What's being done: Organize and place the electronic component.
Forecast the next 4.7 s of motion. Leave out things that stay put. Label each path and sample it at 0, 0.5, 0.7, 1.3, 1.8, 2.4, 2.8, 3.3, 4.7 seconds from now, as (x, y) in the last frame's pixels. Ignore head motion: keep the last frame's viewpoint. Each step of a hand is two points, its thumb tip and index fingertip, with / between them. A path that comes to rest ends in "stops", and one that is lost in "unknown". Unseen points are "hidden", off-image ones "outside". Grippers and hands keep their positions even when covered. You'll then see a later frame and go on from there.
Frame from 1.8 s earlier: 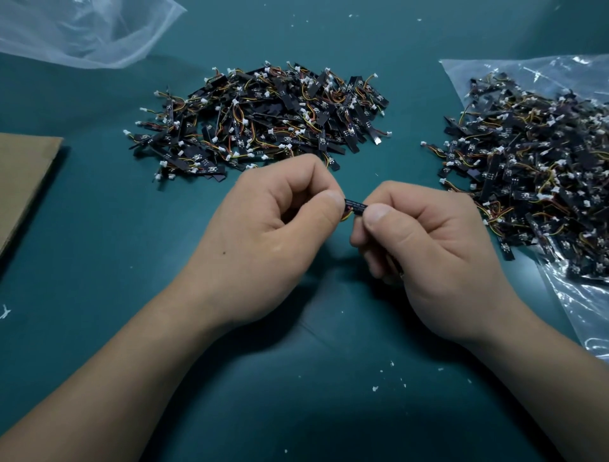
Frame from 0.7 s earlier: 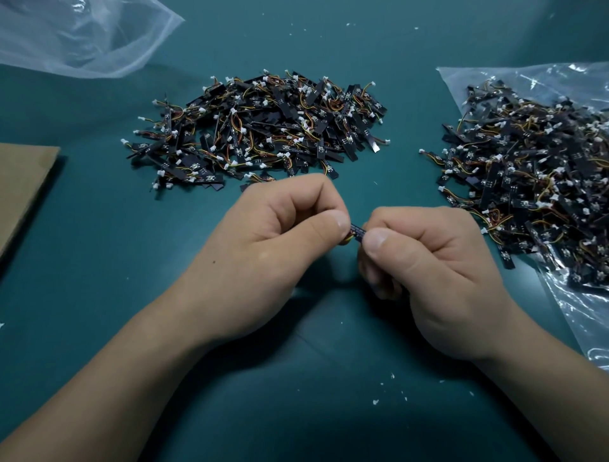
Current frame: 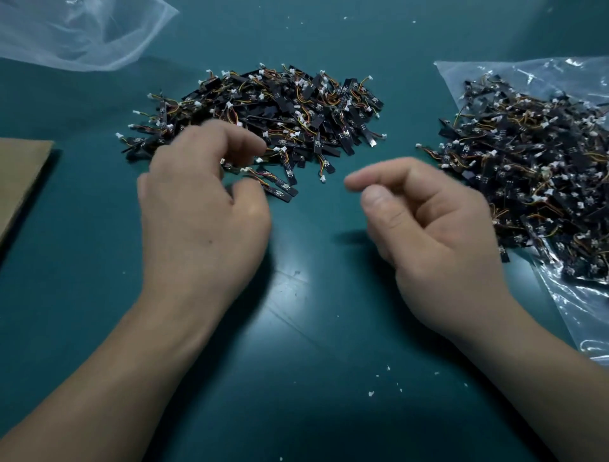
black circuit strip with wired connector: (274, 191) (282, 192) (296, 184) (355, 193) (350, 201) (346, 215) (348, 224) (344, 230) hidden
left hand: (238, 183)/(266, 147) (269, 182)/(282, 171) (289, 171)/(301, 160) (327, 168)/(316, 244) (333, 184)/(317, 233) (325, 209)/(310, 245) (332, 215)/(304, 251) (328, 220)/(300, 255) (250, 197)/(282, 172)
right hand: (367, 192)/(347, 189) (350, 209)/(337, 218) (352, 204)/(341, 201) (374, 184)/(368, 188) (382, 179)/(371, 228) (364, 207)/(349, 244) (365, 220)/(362, 259) (361, 226)/(354, 264) (419, 157)/(375, 165)

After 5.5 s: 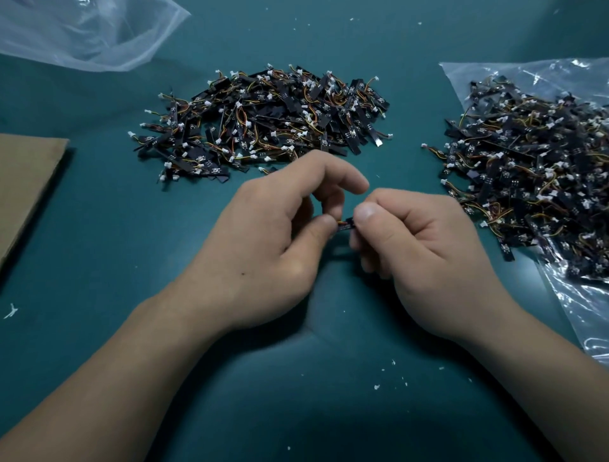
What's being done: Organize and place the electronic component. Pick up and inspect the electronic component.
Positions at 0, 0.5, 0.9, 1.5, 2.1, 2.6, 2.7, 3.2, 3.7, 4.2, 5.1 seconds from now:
black circuit strip with wired connector: (346, 224) (353, 239) (353, 214) (347, 216) (349, 218) (350, 231) (352, 235) (358, 226) (403, 168) hidden hidden
black circuit strip with wired connector: hidden hidden hidden hidden hidden hidden hidden hidden hidden (300, 202) (364, 216)
left hand: (328, 220)/(361, 188) (350, 216)/(346, 237) (344, 213)/(336, 258) (321, 217)/(307, 252) (326, 210)/(307, 251) (328, 217)/(303, 256) (331, 220)/(302, 257) (340, 219)/(300, 249) (289, 167)/(308, 158) (297, 193)/(305, 193) (352, 199)/(360, 181)
right hand: (359, 205)/(359, 250) (368, 212)/(380, 261) (368, 199)/(360, 243) (368, 207)/(358, 245) (368, 212)/(359, 249) (370, 224)/(365, 266) (369, 229)/(367, 268) (370, 225)/(373, 268) (402, 181)/(419, 230) (366, 203)/(356, 205) (377, 198)/(377, 238)

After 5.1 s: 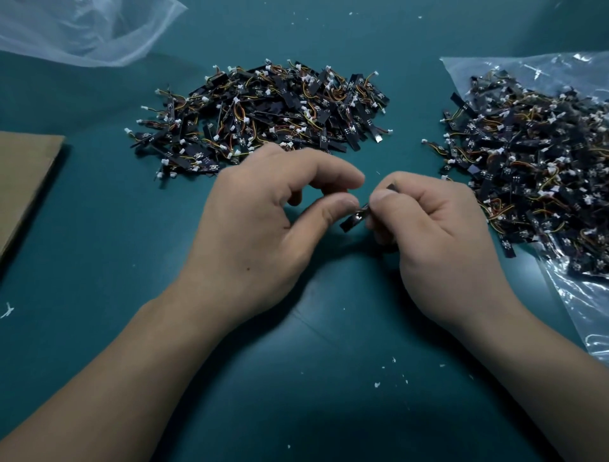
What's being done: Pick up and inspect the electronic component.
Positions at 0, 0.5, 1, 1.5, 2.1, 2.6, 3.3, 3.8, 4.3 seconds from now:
black circuit strip with wired connector: (364, 213) (361, 192) (351, 207) (356, 217) (350, 220) (352, 222) (352, 223) (357, 227) hidden
left hand: (351, 196)/(359, 177) (332, 169)/(333, 229) (336, 210)/(329, 248) (338, 219)/(331, 259) (329, 219)/(315, 255) (334, 223)/(312, 258) (337, 223)/(310, 258) (307, 168)/(321, 208) (302, 196)/(316, 192)
right hand: (377, 194)/(376, 235) (385, 184)/(369, 221) (369, 200)/(349, 232) (373, 207)/(355, 243) (364, 209)/(353, 246) (368, 210)/(355, 247) (371, 215)/(353, 249) (377, 226)/(415, 267) (374, 188)/(350, 197)

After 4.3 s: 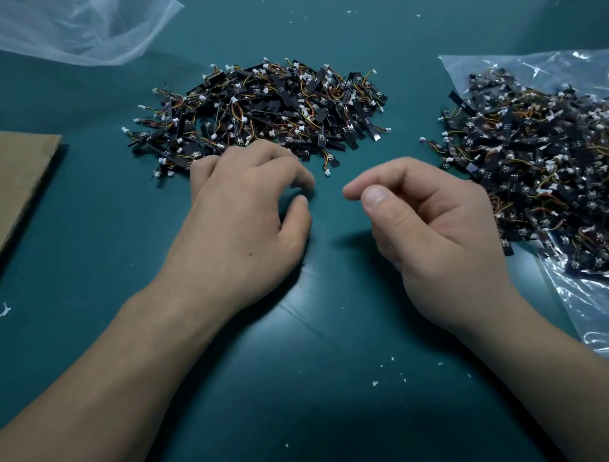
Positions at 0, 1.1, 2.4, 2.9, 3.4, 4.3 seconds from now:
black circuit strip with wired connector: hidden (307, 182) (346, 208) (356, 207) (354, 204) (352, 219)
left hand: (300, 195)/(315, 190) (293, 171)/(298, 168) (333, 199)/(351, 179) (342, 195)/(333, 220) (333, 199)/(323, 229) (340, 220)/(331, 251)
right hand: (372, 185)/(348, 195) (364, 197)/(353, 184) (359, 193)/(353, 222) (369, 191)/(386, 233) (371, 198)/(358, 231) (367, 213)/(360, 239)

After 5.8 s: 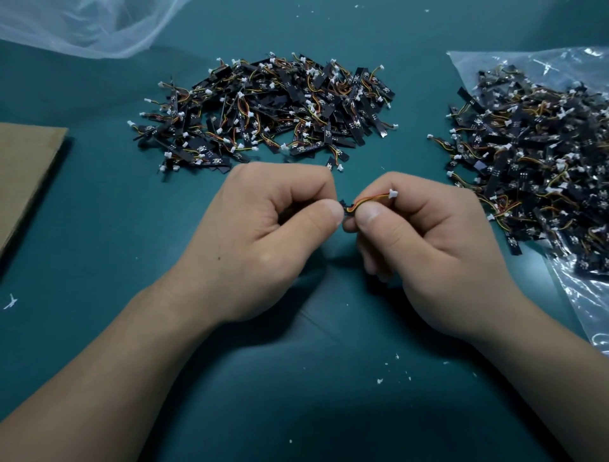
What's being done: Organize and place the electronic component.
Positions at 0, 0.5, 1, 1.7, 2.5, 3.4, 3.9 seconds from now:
black circuit strip with wired connector: (347, 209) (389, 189) hidden hidden hidden hidden hidden
black circuit strip with wired connector: hidden (326, 215) (329, 217) (353, 201) (360, 220) (359, 202) (358, 210)
left hand: (335, 203)/(316, 238) (324, 164)/(318, 195) (320, 208)/(319, 210) (358, 198)/(358, 193) (357, 192)/(342, 231) (345, 202)/(348, 234) (343, 207)/(342, 239)
right hand: (365, 202)/(353, 228) (400, 178)/(419, 239) (394, 175)/(367, 178) (375, 193)/(375, 229) (376, 207)/(381, 244) (377, 197)/(376, 232) (373, 202)/(378, 240)

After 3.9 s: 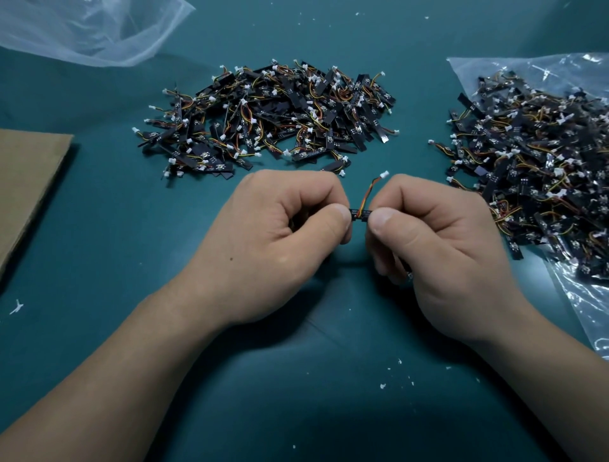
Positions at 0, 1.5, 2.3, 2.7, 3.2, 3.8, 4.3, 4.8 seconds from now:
black circuit strip with wired connector: hidden hidden hidden hidden (328, 238) (329, 214) (346, 201) (348, 200)
left hand: (345, 212)/(344, 244) (344, 213)/(329, 246) (349, 220)/(332, 253) (344, 217)/(331, 251) (329, 176)/(342, 215) (330, 209)/(329, 209) (356, 203)/(352, 186) (333, 183)/(329, 211)
right hand: (375, 208)/(379, 245) (379, 212)/(386, 246) (385, 216)/(394, 251) (379, 218)/(389, 256) (385, 218)/(410, 272) (389, 183)/(375, 178) (374, 181)/(375, 204) (362, 197)/(356, 202)

